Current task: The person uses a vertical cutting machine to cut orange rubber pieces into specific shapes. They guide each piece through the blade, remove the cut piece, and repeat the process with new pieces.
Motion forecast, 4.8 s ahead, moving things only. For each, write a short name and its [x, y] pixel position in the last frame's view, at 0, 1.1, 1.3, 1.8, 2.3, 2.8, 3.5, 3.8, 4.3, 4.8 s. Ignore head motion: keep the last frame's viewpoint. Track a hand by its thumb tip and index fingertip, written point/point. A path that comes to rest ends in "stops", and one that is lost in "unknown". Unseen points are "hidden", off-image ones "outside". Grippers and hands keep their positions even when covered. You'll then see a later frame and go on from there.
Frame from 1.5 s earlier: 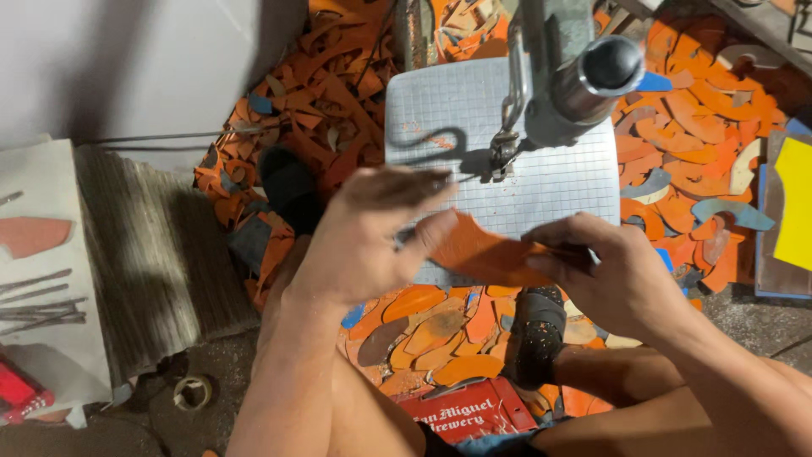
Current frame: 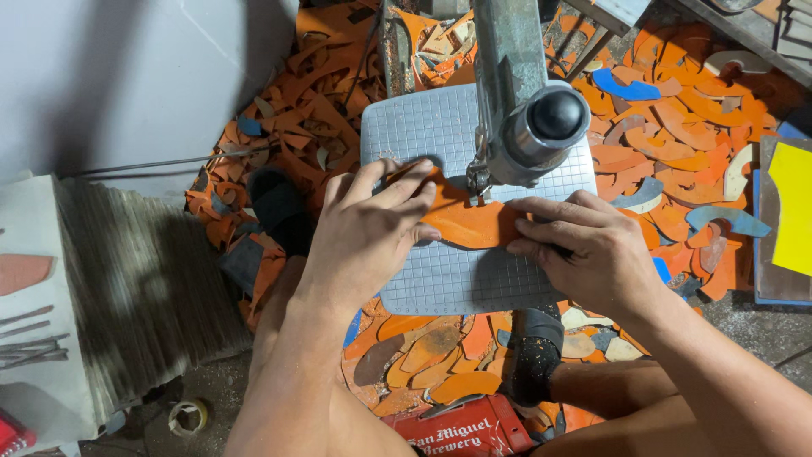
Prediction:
orange curved rubber piece with a pointed end: [472, 222] [488, 209] [488, 209] [490, 206] [463, 219] [469, 220] [480, 191] [478, 185] [473, 184] [471, 180]
left hand: [437, 232]/[430, 189] [465, 241]/[442, 204] [469, 237]/[446, 204] [488, 240]/[456, 206] [430, 267]/[430, 229] [454, 272]/[447, 236] [483, 266]/[470, 231] [496, 262]/[475, 227] [474, 274]/[459, 209] [457, 261]/[456, 212]
right hand: [520, 249]/[521, 227] [538, 193]/[553, 170] [544, 182]/[554, 165] [557, 147]/[561, 136] [501, 265]/[499, 221] [504, 242]/[507, 203] [515, 213]/[512, 183] [518, 204]/[512, 181] [505, 220]/[514, 204] [492, 253]/[505, 235]

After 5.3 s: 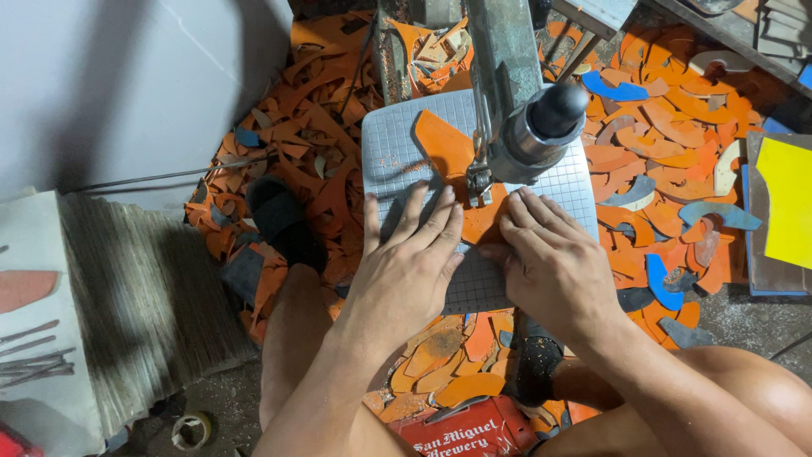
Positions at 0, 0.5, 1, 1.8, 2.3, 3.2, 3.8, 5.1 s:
orange curved rubber piece with a pointed end: [466, 178] [456, 169] [453, 162] [448, 151] [448, 143] [656, 128] hidden hidden
left hand: [460, 255]/[456, 207] [463, 251]/[458, 204] [465, 243]/[458, 200] [464, 231]/[456, 187] [463, 216]/[454, 178] [320, 122]/[244, 83] [357, 210]/[336, 177] [478, 268]/[461, 232]
right hand: [506, 247]/[506, 222] [510, 229]/[511, 197] [517, 215]/[517, 199] [526, 193]/[524, 185] [526, 187]/[515, 179] [622, 206]/[637, 200] [463, 360]/[449, 359] [567, 234]/[545, 197]

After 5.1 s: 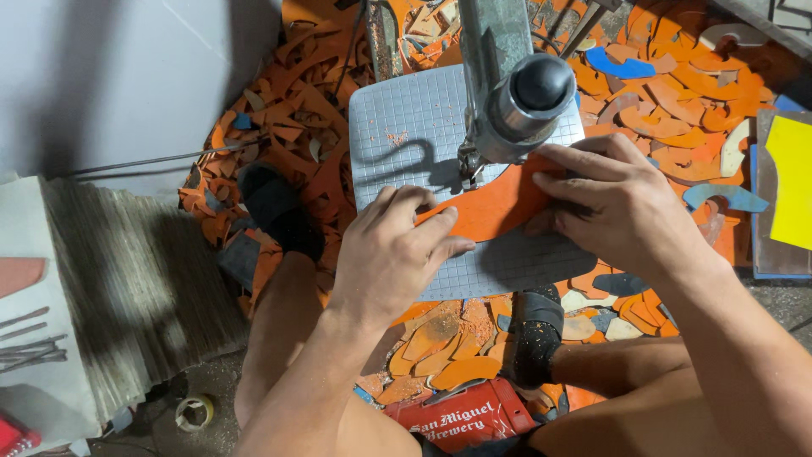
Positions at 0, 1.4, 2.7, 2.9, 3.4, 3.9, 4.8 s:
red-orange curved rubber piece: [492, 206] [480, 195] [468, 194] [468, 194] [466, 185] [464, 185] [459, 175]
left hand: [470, 251]/[452, 214] [447, 214]/[446, 191] [453, 230]/[437, 202] [462, 235]/[437, 188] [454, 209]/[442, 169] [447, 190]/[447, 154] [471, 237]/[436, 192]
right hand: [563, 217]/[540, 178] [525, 218]/[540, 187] [531, 251]/[512, 215] [535, 257]/[512, 226] [497, 259]/[501, 223] [465, 254]/[482, 219] [497, 234]/[485, 186]

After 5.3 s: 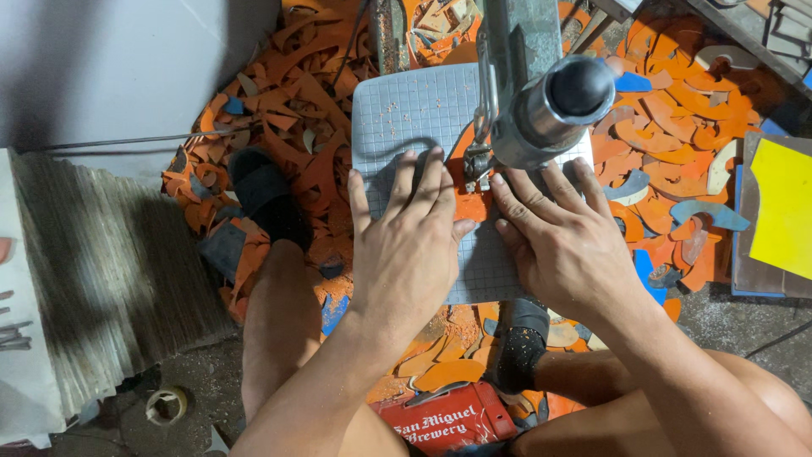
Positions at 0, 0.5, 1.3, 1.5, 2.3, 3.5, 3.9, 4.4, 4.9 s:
red-orange curved rubber piece: [466, 159] [466, 147] [468, 134] [468, 133] [474, 116] [618, 290] [697, 306] stops
left hand: [470, 224]/[444, 178] [452, 205]/[444, 167] [450, 188]/[451, 150] [444, 178]/[453, 147] [422, 155]/[457, 122] [455, 347]/[438, 318] [443, 334]/[438, 284] [442, 335]/[429, 302] [404, 340]/[415, 324]
right hand: [505, 224]/[496, 178] [503, 214]/[498, 172] [501, 207]/[502, 170] [503, 206]/[503, 171] [504, 204]/[504, 176] [650, 236]/[666, 233] [645, 172]/[650, 170] [472, 334]/[468, 308] [524, 406]/[531, 387]

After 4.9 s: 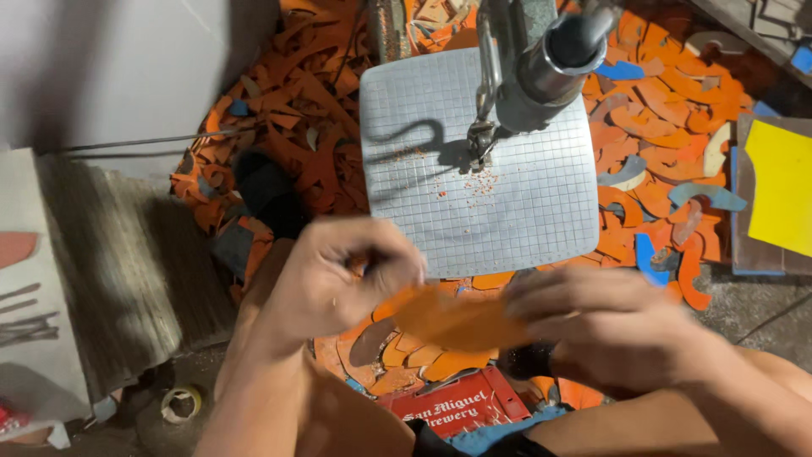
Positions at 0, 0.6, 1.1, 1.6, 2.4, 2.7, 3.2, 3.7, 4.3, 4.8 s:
light orange curved rubber piece: [459, 320] [473, 207] [540, 184] [518, 178] [506, 179] [505, 176] [494, 175] [493, 167] [493, 172] [485, 176]
left hand: [427, 288]/[437, 276] [442, 236]/[440, 200] [476, 224]/[468, 210] [474, 224]/[468, 182] [474, 222]/[456, 182] [472, 217]/[458, 179] [449, 192]/[446, 164] [436, 154]/[439, 129] [480, 212]/[445, 170] [489, 206]/[441, 167]
right hand: [542, 353]/[549, 333] [555, 247]/[549, 227] [532, 269]/[516, 249] [571, 199]/[550, 165] [554, 188]/[541, 152] [555, 185]/[540, 152] [537, 200]/[537, 166] [500, 203]/[525, 166] [553, 208]/[542, 170] [535, 222]/[533, 194]

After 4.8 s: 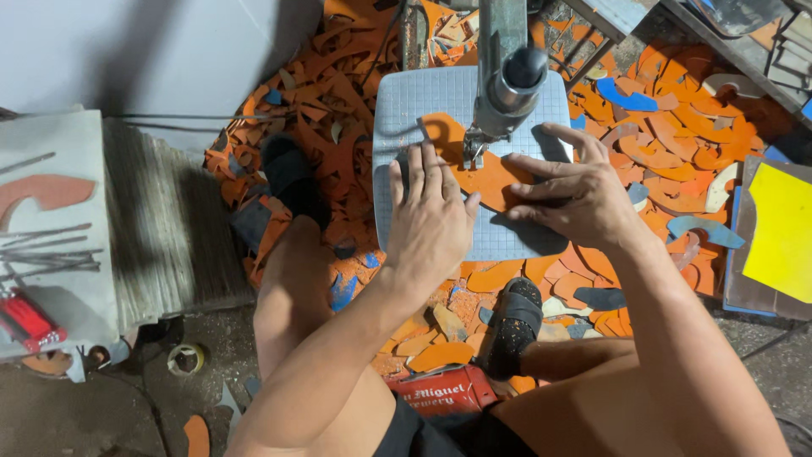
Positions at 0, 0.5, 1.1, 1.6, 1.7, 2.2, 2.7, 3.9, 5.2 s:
light orange curved rubber piece: [475, 170] [475, 163] [479, 162] [476, 168] [477, 162] [474, 155] [475, 146] [480, 127] [480, 110]
left hand: [476, 197]/[438, 160] [461, 182]/[438, 138] [455, 168]/[459, 125] [462, 162]/[449, 134] [479, 188]/[449, 158] [487, 206]/[452, 160] [480, 194]/[455, 146] [470, 168]/[468, 135] [465, 142]/[471, 138]
right hand: [515, 215]/[516, 189] [489, 222]/[496, 191] [465, 216]/[480, 193] [489, 211]/[492, 176] [509, 200]/[505, 156] [501, 196]/[501, 147] [498, 188]/[509, 140] [506, 162]/[511, 139] [512, 151]/[517, 144]

